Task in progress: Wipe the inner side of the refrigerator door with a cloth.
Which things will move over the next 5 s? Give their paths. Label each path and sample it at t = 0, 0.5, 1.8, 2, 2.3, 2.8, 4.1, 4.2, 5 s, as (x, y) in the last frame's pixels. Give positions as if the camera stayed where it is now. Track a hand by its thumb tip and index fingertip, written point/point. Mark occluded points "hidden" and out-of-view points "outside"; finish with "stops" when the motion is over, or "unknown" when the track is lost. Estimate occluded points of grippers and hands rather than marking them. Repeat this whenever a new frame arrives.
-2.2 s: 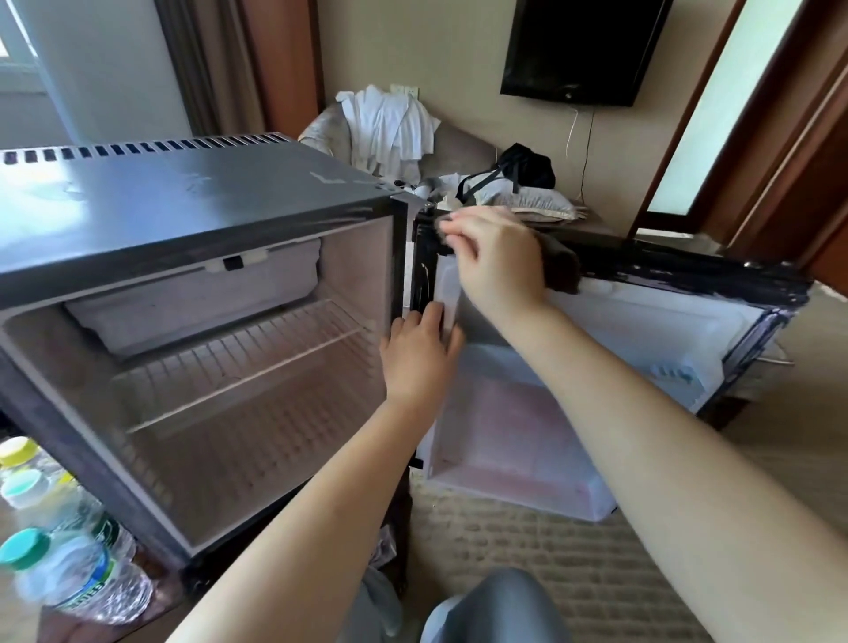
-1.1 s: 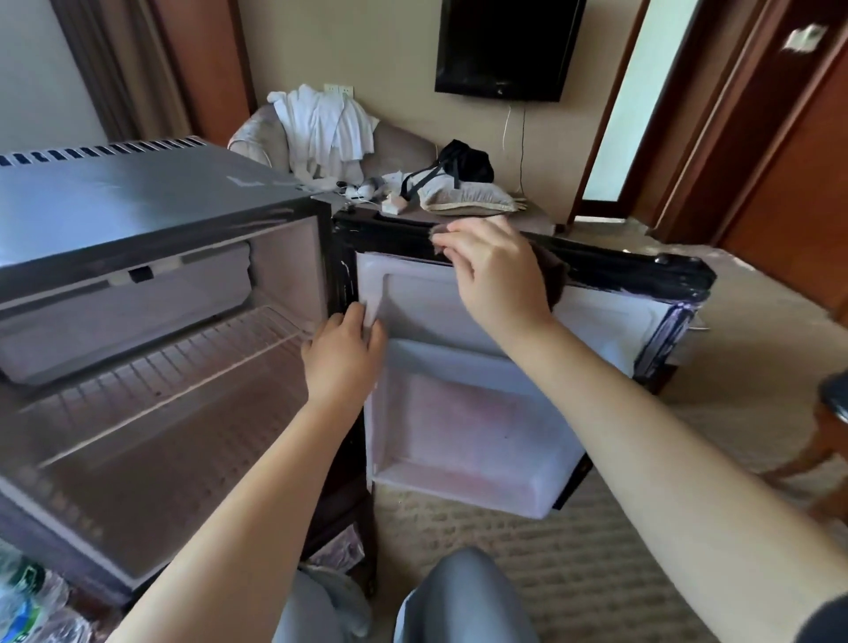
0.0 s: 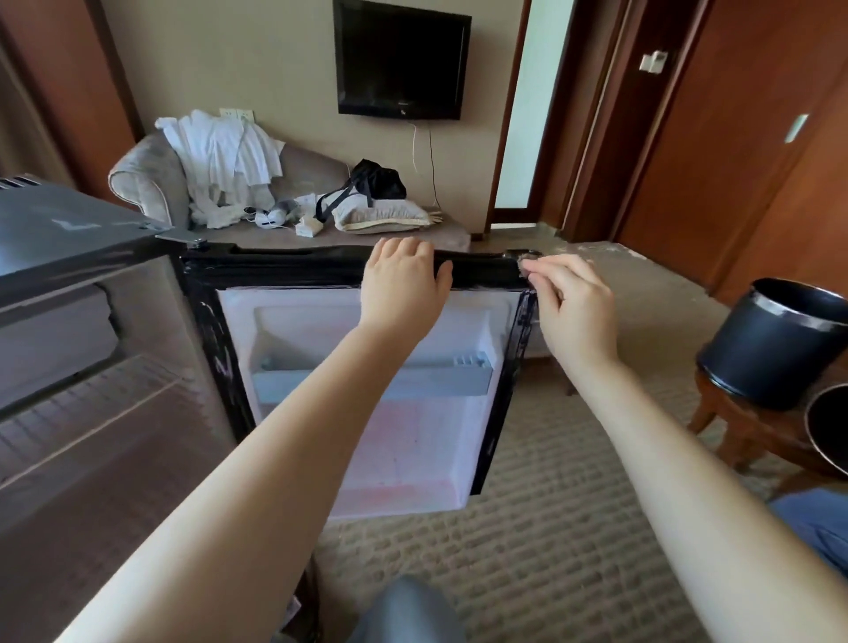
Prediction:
brown cleaning cloth: (530, 265) (572, 267) (549, 309) (550, 307) (549, 333) (544, 329) (571, 356) (577, 339) (518, 479)
mini fridge door: (384, 378) (376, 381) (372, 398) (373, 398) (370, 401) (369, 405) (365, 416) (363, 417) (369, 414)
left hand: (443, 258)/(423, 260) (439, 266)/(427, 262) (437, 274)/(423, 270) (437, 274)/(424, 267) (438, 276)/(427, 266) (436, 280)/(426, 271) (437, 288)/(425, 280) (433, 288)/(422, 281) (438, 286)/(428, 274)
right hand: (537, 273)/(526, 262) (490, 247)/(471, 245) (553, 315)/(549, 293) (550, 317)/(548, 296) (546, 338)/(537, 320) (552, 334)/(546, 317) (581, 306)/(573, 293) (592, 298)/(584, 281) (516, 442)/(510, 425)

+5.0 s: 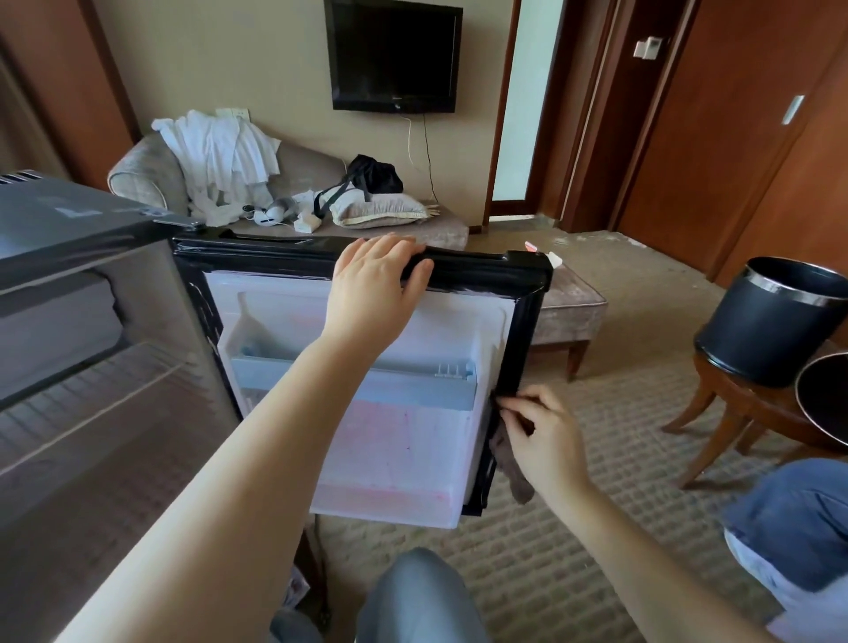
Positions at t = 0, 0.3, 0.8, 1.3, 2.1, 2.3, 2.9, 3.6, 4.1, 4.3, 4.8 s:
brown cleaning cloth: (510, 445) (541, 353) (557, 344) (527, 478) (523, 481) (503, 481) (490, 508) (475, 548) (470, 588) (484, 544) (485, 516)
mini fridge door: (363, 382) (364, 382) (364, 380) (353, 408) (344, 431) (338, 434) (341, 431) (352, 418) (352, 412) stops
left hand: (425, 257)/(417, 249) (450, 360)/(444, 346) (448, 380)/(444, 379) (448, 419)/(432, 409) (404, 447)/(418, 419) (401, 450)/(412, 427) (396, 455)/(420, 418) (397, 446)/(427, 404) (404, 437)/(430, 402) stops
right hand: (508, 411)/(502, 395) (546, 329)/(539, 318) (563, 316)/(556, 302) (515, 442)/(503, 433) (525, 453)/(519, 441) (507, 451)/(503, 441) (496, 479)/(495, 468) (481, 517)/(481, 507) (472, 559)/(472, 552) (483, 528)/(486, 521) (490, 496)/(496, 498)

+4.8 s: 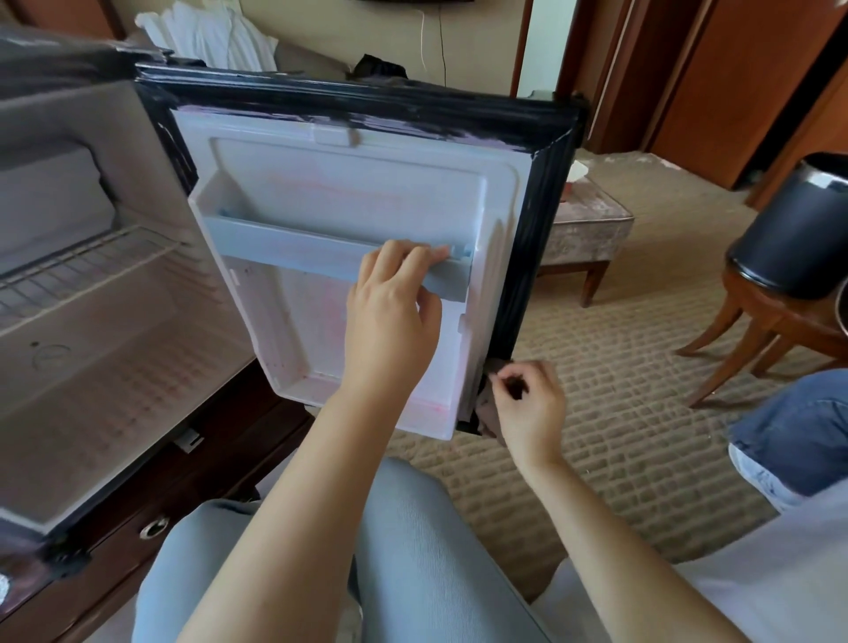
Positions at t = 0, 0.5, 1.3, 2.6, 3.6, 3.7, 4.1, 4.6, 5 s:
brown cleaning cloth: (493, 395) (533, 254) (521, 280) (532, 248) (557, 179) (556, 186) (525, 181) (537, 169) (498, 141)
mini fridge door: (352, 260) (348, 267) (354, 255) (358, 262) (347, 267) (346, 268) (359, 255) (363, 234) (363, 227)
left hand: (413, 289)/(439, 251) (412, 291)/(439, 251) (430, 270)/(450, 242) (429, 277)/(445, 244) (417, 293)/(437, 253) (421, 295)/(439, 249) (387, 269)/(395, 210) (372, 254)/(386, 218) (385, 261)/(386, 226)
right hand: (499, 377)/(505, 377) (540, 239)/(541, 219) (531, 239)/(526, 222) (547, 212)/(536, 196) (558, 182)/(566, 124) (578, 164)/(577, 109) (545, 179)/(532, 146) (560, 145)/(548, 123) (513, 140)/(506, 121)

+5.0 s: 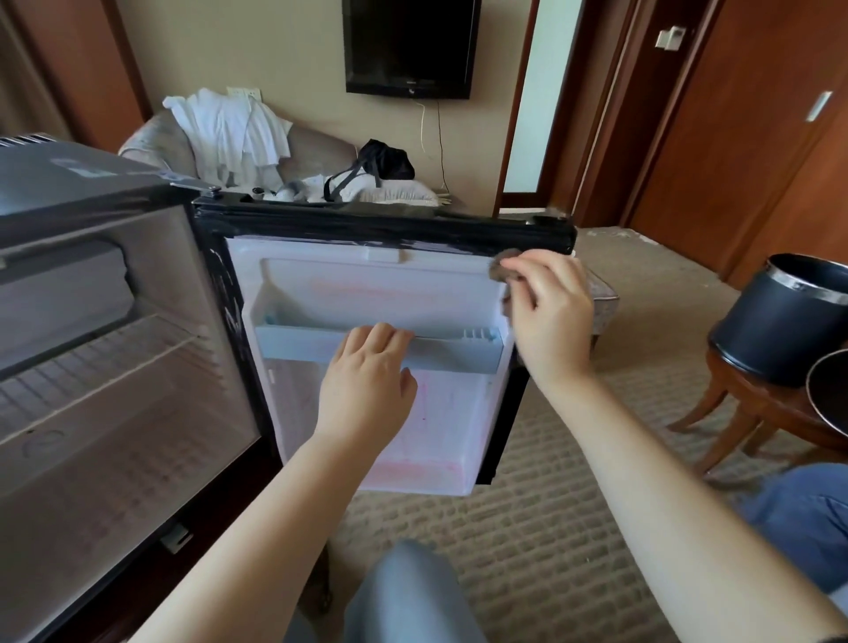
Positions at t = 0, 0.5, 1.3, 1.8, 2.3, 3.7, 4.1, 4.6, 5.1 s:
brown cleaning cloth: (506, 276) (469, 263) (439, 247) (426, 218) (471, 221) (265, 214) (300, 270) (258, 223) (274, 237)
mini fridge door: (382, 347) (385, 335) (386, 323) (375, 317) (377, 314) (368, 322) (371, 320) (358, 312) (358, 304)
left hand: (398, 374)/(401, 341) (407, 348)/(410, 325) (389, 340)/(405, 321) (321, 322)/(336, 308) (326, 324)/(341, 302) (232, 315)/(253, 290) (128, 244)/(135, 213) (71, 235)/(69, 206) (72, 234)/(67, 203)
right hand: (520, 276)/(513, 260) (480, 262)/(474, 245) (418, 224)/(415, 183) (438, 230)/(433, 213) (484, 231)/(472, 217) (280, 217)/(264, 195) (289, 277)/(270, 265) (272, 218)/(260, 210) (280, 252)/(262, 239)

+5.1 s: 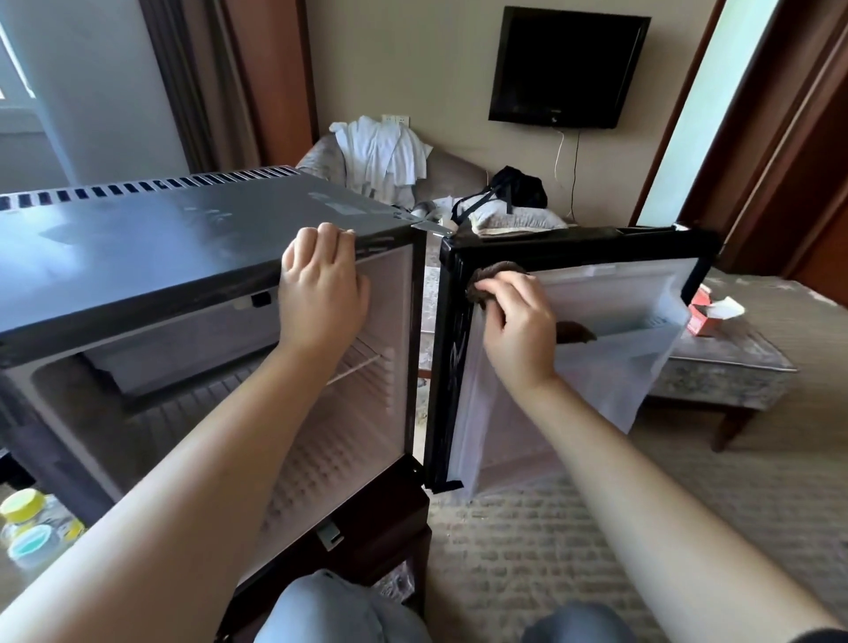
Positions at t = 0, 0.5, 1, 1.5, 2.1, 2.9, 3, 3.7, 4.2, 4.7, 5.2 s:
brown cleaning cloth: (496, 284) (492, 266) (496, 311) (501, 302) (484, 499) (486, 507) (481, 490) (465, 367) (467, 354) (452, 479) (442, 475)
mini fridge door: (567, 361) (541, 340) (522, 329) (522, 325) stops
left hand: (343, 268)/(341, 240) (342, 266)/(341, 241) (342, 266)/(343, 242) (389, 326)/(400, 301) (455, 482)/(456, 442) (463, 489)/(473, 488) (458, 481)/(467, 474) (428, 424)/(429, 403) (414, 425)/(429, 400) (415, 426)/(427, 404) (424, 421)/(427, 410)
right hand: (499, 298)/(484, 284) (505, 269)/(484, 256) (470, 334)/(459, 327) (478, 326)/(465, 312) (511, 465)/(485, 460) (495, 541)/(488, 522) (490, 514)/(498, 503) (475, 378)/(475, 364) (481, 353)/(482, 340) (449, 486)/(445, 474) (446, 476)/(444, 469)

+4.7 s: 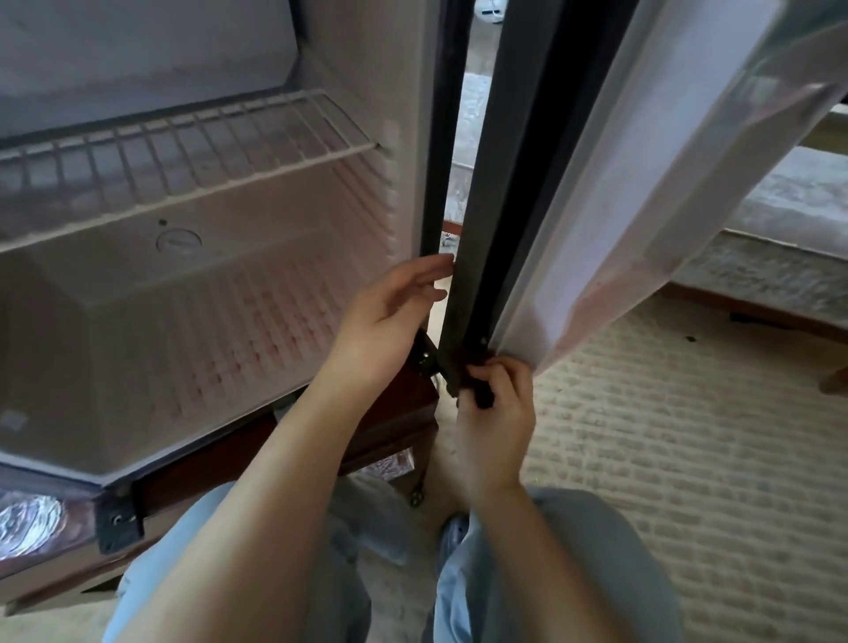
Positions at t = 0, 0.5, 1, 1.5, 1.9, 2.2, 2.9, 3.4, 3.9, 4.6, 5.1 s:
brown cleaning cloth: (477, 382) (461, 375) (456, 388) (453, 345) (481, 171) (457, 360) (446, 351) (412, 336) (422, 298) (415, 318) (419, 260)
mini fridge door: (676, 106) (676, 106) (676, 106) (651, 122) (700, 70) (614, 172) stops
left hand: (425, 293)/(454, 256) (444, 288)/(454, 269) (413, 294)/(435, 282) (386, 283)/(403, 274) (358, 286)/(380, 278) (338, 302)/(357, 294) (318, 337)/(338, 335) (348, 326)/(366, 324) (340, 317)/(360, 315) (337, 279)/(353, 257) (288, 249)/(277, 189)
right hand: (470, 390)/(467, 373) (469, 378)/(466, 367) (469, 380)/(467, 371) (467, 335)/(461, 317) (482, 216)/(473, 173) (468, 391)/(444, 370) (449, 383)/(433, 352) (405, 345)/(429, 329) (410, 321)/(437, 284) (399, 339)/(437, 300) (413, 279)/(445, 224)

